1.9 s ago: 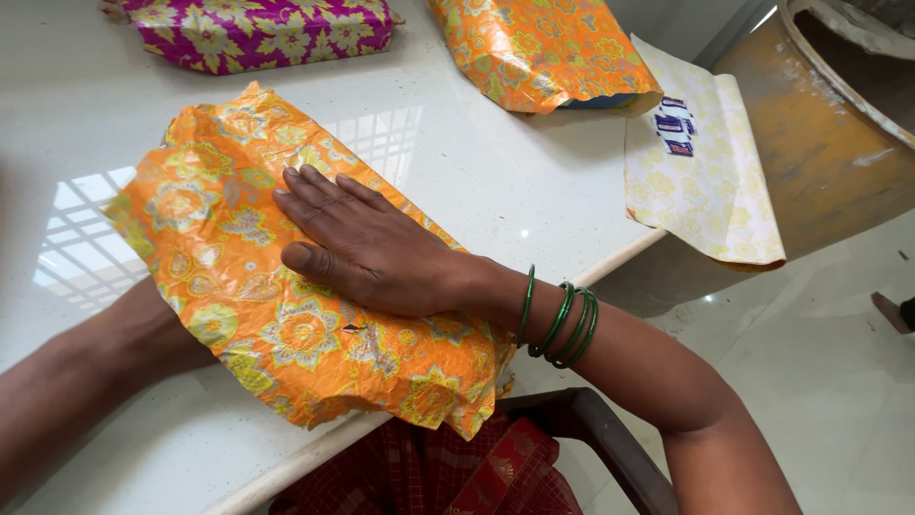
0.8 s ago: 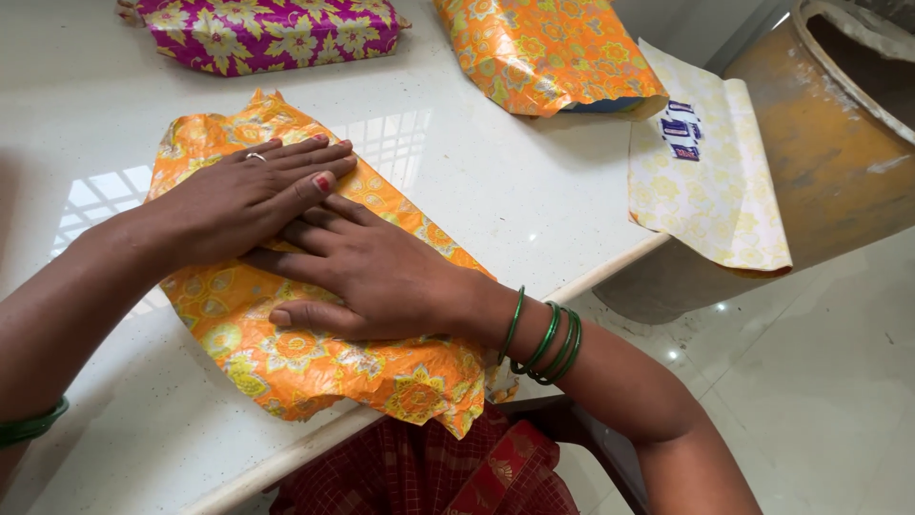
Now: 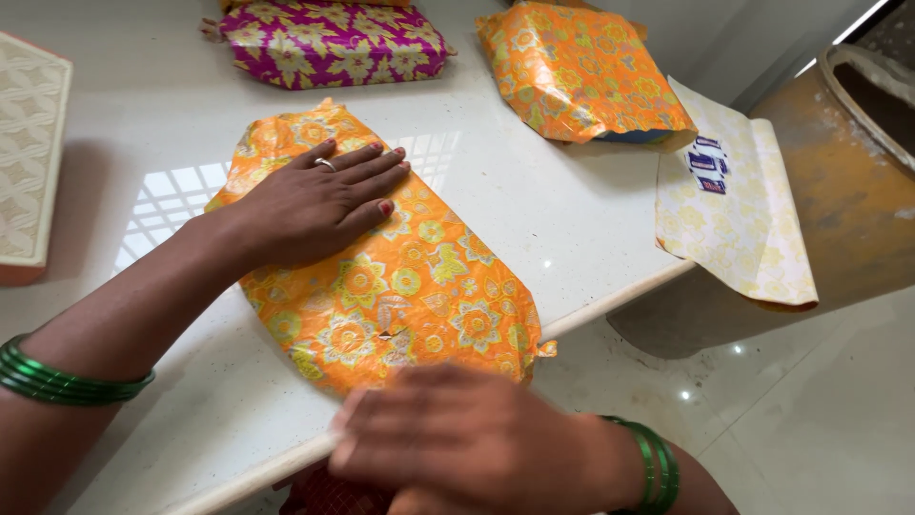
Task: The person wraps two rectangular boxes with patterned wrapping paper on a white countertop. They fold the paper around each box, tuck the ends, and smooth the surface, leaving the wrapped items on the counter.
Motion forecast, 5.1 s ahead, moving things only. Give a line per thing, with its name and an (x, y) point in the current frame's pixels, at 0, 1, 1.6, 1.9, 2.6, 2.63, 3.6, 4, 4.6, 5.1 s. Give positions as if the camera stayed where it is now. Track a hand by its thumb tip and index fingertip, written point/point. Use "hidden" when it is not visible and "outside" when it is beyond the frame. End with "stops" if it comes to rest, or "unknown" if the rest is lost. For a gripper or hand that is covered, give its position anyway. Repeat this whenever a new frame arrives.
box wrapped in orange floral paper: (383, 255) (378, 238) (387, 239) (378, 229) (382, 227) (383, 228) (389, 229) (382, 232) (382, 227) (413, 184)
left hand: (385, 209)/(403, 162) (382, 203)/(367, 147) (373, 194)/(362, 137) (268, 117)/(247, 69) (446, 268)/(441, 194) (446, 268)/(441, 195) (448, 269)/(441, 199) (447, 270)/(438, 201) (449, 263)/(441, 192) (416, 209)/(434, 127)
right hand: (400, 479)/(355, 438) (444, 362)/(430, 323) (419, 273)/(412, 204) (426, 267)/(419, 199) (568, 265)/(559, 235) (571, 266)/(566, 232) (577, 244)/(569, 224) (514, 268)/(515, 223) (466, 285)/(463, 209) (512, 193)/(476, 177)

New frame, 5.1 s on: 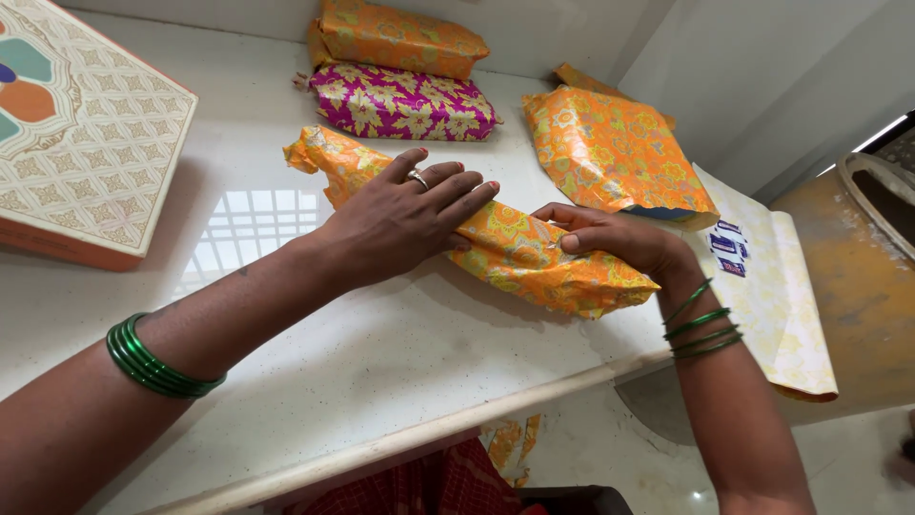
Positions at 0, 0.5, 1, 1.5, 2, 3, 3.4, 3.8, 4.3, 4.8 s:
box wrapped in orange floral paper: (465, 229) (452, 226) (467, 225) (457, 220) (458, 218) (464, 204) (443, 235) stops
left hand: (465, 251)/(491, 183) (460, 253)/(488, 187) (466, 249)/(492, 185) (370, 211)/(379, 177) unknown
right hand: (554, 247)/(520, 230) (523, 276)/(526, 207) (597, 280)/(601, 200) (526, 270)/(533, 214) (531, 267)/(539, 214) (551, 209)/(565, 170) (487, 231)/(483, 203) (482, 227)/(471, 208) (481, 226)/(470, 203) (484, 243)/(485, 224)

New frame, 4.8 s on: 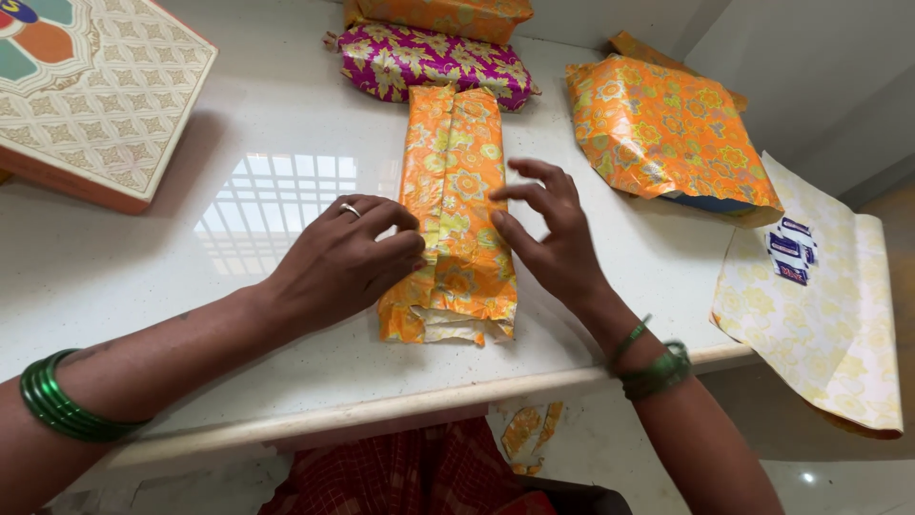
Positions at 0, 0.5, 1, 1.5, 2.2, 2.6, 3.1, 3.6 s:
box wrapped in orange floral paper: (453, 212) (453, 206) (450, 203) (452, 192) (453, 184) (451, 177) (451, 176) (450, 169)
left hand: (419, 266)/(413, 249) (417, 272)/(414, 261) (388, 285)/(409, 272) (420, 278)/(426, 265) (423, 292)/(414, 266) (427, 335)/(424, 261) (432, 266)/(444, 248) (440, 252)/(449, 238)
right hand: (496, 222)/(499, 202) (480, 272)/(494, 250) (526, 292)/(489, 290) (486, 282)/(476, 263) (493, 293)/(490, 269) (488, 280)/(491, 263) (486, 275)/(495, 257) (481, 254)/(483, 239)

